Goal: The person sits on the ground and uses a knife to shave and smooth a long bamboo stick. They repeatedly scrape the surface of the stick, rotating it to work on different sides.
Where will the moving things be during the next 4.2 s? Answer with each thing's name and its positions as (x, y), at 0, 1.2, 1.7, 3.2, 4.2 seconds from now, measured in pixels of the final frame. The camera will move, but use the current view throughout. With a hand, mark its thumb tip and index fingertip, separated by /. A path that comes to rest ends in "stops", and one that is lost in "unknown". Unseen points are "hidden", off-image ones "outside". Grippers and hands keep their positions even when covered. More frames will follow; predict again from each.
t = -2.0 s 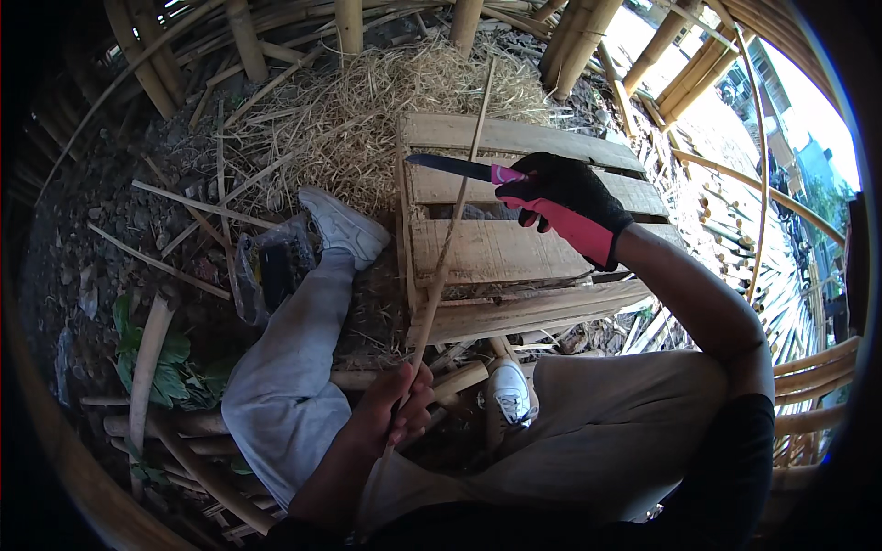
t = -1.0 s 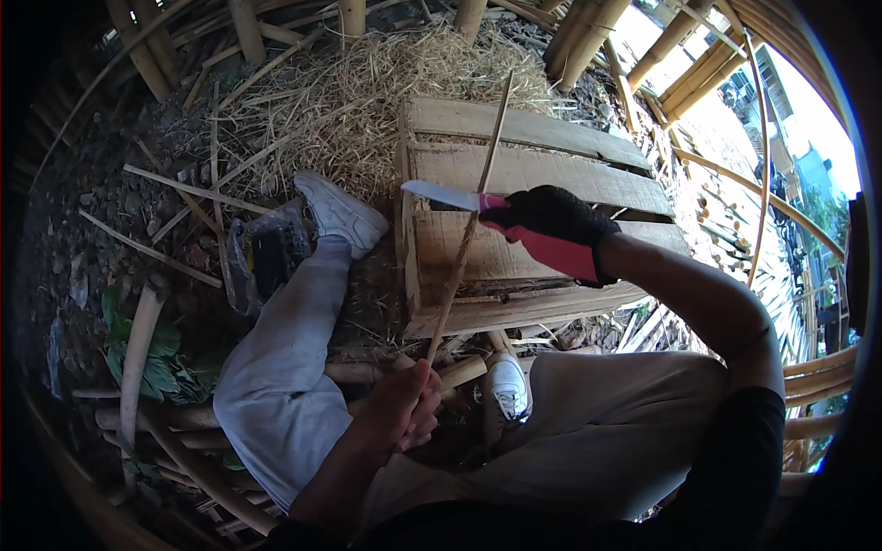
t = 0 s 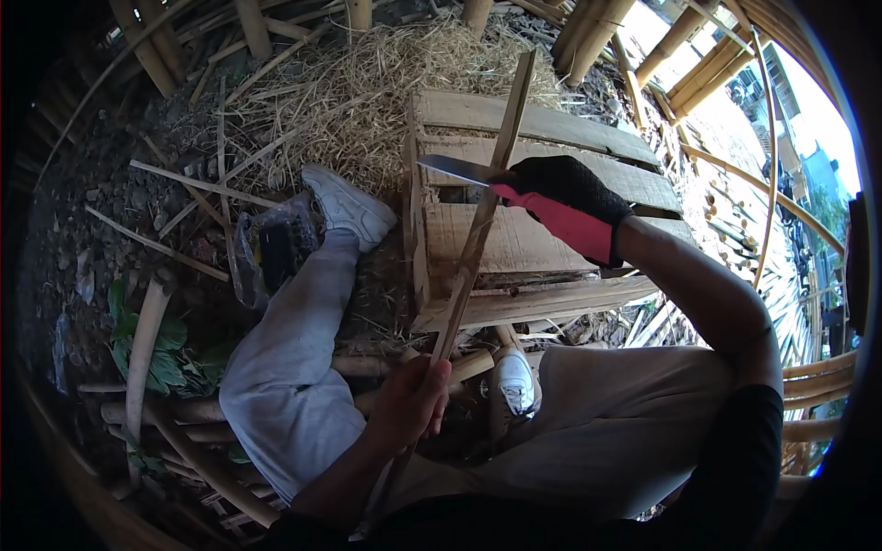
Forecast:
knife with pink handle: (492, 178) (491, 193) (521, 127) (490, 213) (495, 206)
left hand: (442, 356)/(448, 384) (426, 346)/(430, 385) (428, 346)/(433, 384) (433, 346)/(446, 378) (432, 344)/(435, 381)
right hand: (515, 193)/(507, 190) (503, 200)/(507, 212) (513, 180)/(523, 213) (505, 168)/(514, 210) (508, 216)/(512, 180)

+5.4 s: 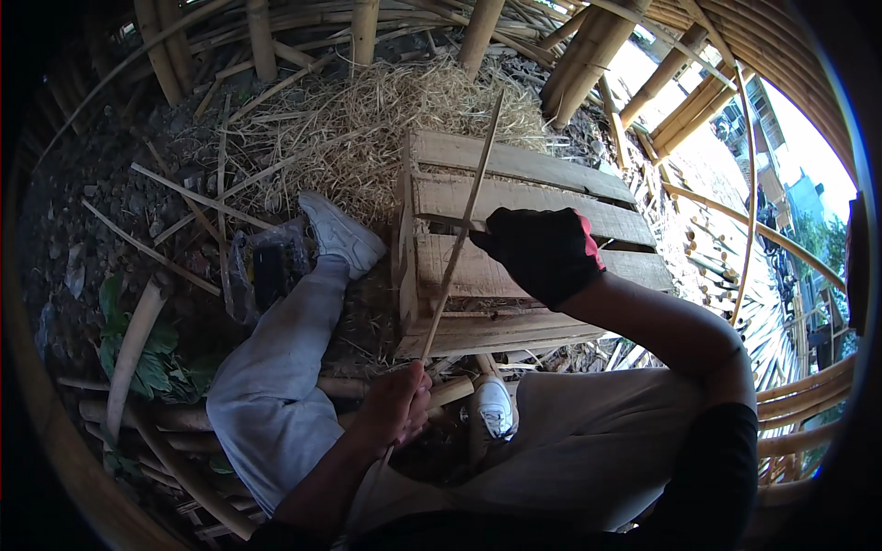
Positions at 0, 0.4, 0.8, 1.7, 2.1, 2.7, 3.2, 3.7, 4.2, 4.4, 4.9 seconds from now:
knife with pink handle: (480, 227) (442, 295) (477, 232) (460, 240) (471, 215) (480, 205) (488, 191) (488, 184) (468, 243) (468, 241) (503, 136)
right hand: (484, 241)/(510, 238) (464, 296)/(477, 287) (487, 246)/(508, 246) (474, 260)/(490, 253) (488, 225)/(492, 225) (486, 222)/(499, 237) (494, 220)/(496, 238) (509, 202)/(511, 221) (487, 234)/(501, 253) (479, 232)/(497, 255) (508, 190)/(512, 208)

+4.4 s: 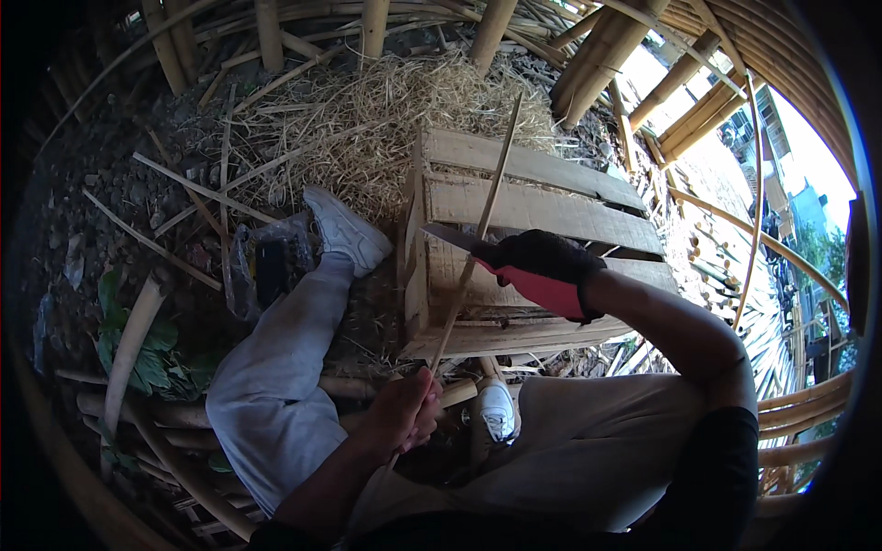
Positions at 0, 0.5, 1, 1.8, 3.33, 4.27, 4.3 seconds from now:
knife with pink handle: (477, 247) (517, 140) (483, 229) (484, 251) (474, 254) stops
right hand: (490, 238)/(506, 261) (521, 196)/(523, 214) (509, 225)/(516, 248) (508, 246)/(508, 256) (492, 270)/(501, 293) (507, 275)/(511, 272) (506, 275)/(509, 271)

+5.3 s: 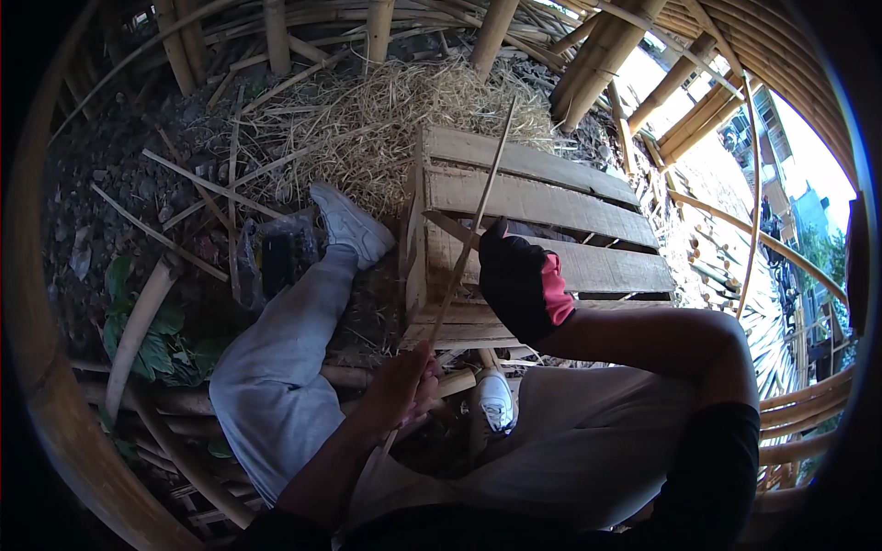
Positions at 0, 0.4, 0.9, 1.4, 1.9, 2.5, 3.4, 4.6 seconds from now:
long thin bamboo stick: (455, 278) (462, 280) (464, 279) (467, 282) (469, 284) (475, 277) (468, 285) (471, 289)
knife with pink handle: (474, 241) (479, 248) (487, 242) (487, 247) (484, 244) (495, 233) (483, 246) (490, 251)
left hand: (425, 339)/(426, 380) (427, 345)/(428, 384) (434, 344)/(437, 383) stops
right hand: (510, 249)/(513, 219) (497, 273)/(503, 266) (495, 251)/(505, 238) (494, 258)/(512, 257) (507, 257)/(514, 260) (506, 244)/(520, 244) (498, 261)/(509, 257) (504, 261)/(514, 261)

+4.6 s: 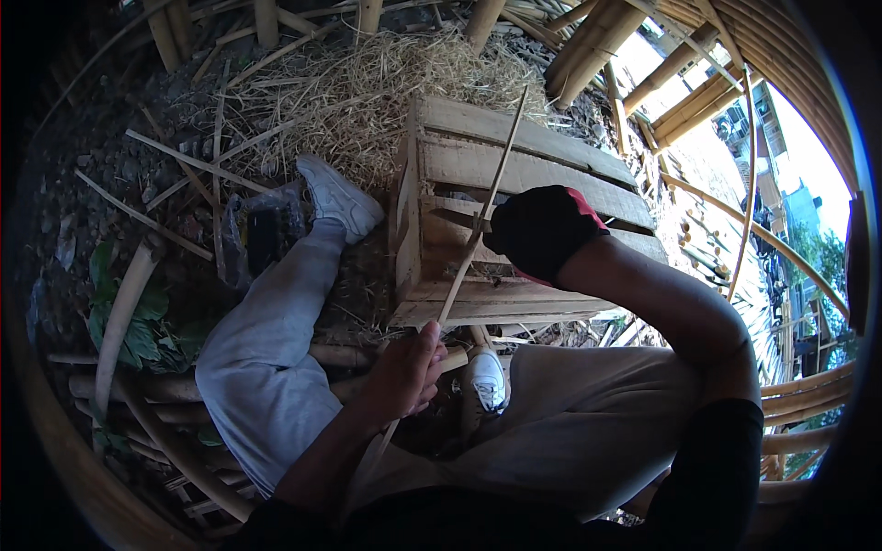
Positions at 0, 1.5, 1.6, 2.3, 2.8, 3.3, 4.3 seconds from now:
knife with pink handle: (484, 226) (499, 168) (500, 161) hidden hidden (491, 176) (493, 179)
left hand: (430, 322)/(430, 368) (432, 323)/(427, 314) (439, 304)/(431, 277) (482, 229)/(471, 225) (464, 242)/(462, 244) (429, 292)/(426, 309) (402, 331)/(415, 361)
right hand: (499, 236)/(508, 236) (497, 170)/(502, 199) (493, 173)/(495, 196) unknown

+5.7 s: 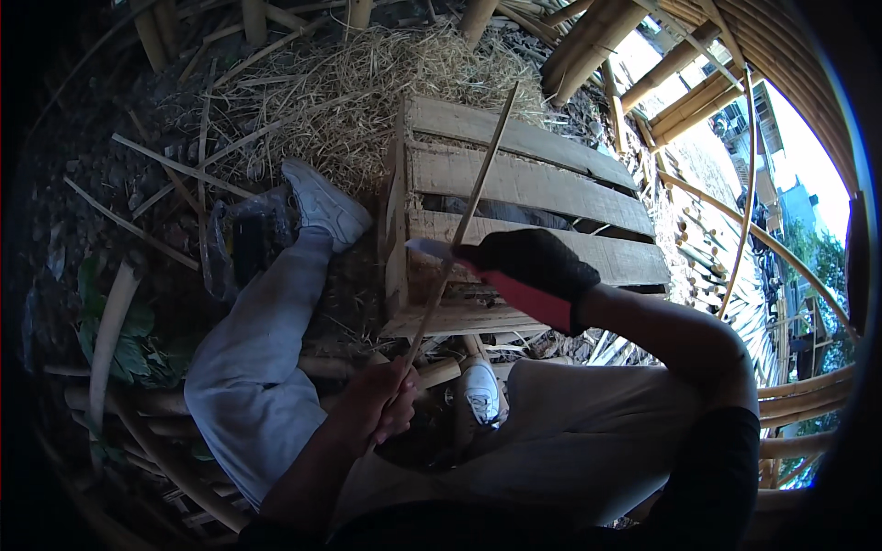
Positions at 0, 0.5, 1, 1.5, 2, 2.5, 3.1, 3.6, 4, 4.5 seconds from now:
long thin bamboo stick: (444, 277) (445, 281) (437, 280) (431, 282) stops
knife with pink handle: (456, 253) (453, 257) (443, 265) (455, 221) (446, 269) (447, 237) (445, 266) (453, 207) (442, 268) (444, 264)
right hand: (480, 249)/(475, 245) (470, 256)/(472, 251) (458, 246)/(465, 258) (462, 262)/(466, 267) (463, 265)/(480, 273) (462, 244)/(475, 253) (461, 258)/(482, 270) (471, 237)/(484, 262) (466, 249)/(489, 284) (469, 229)/(486, 259)

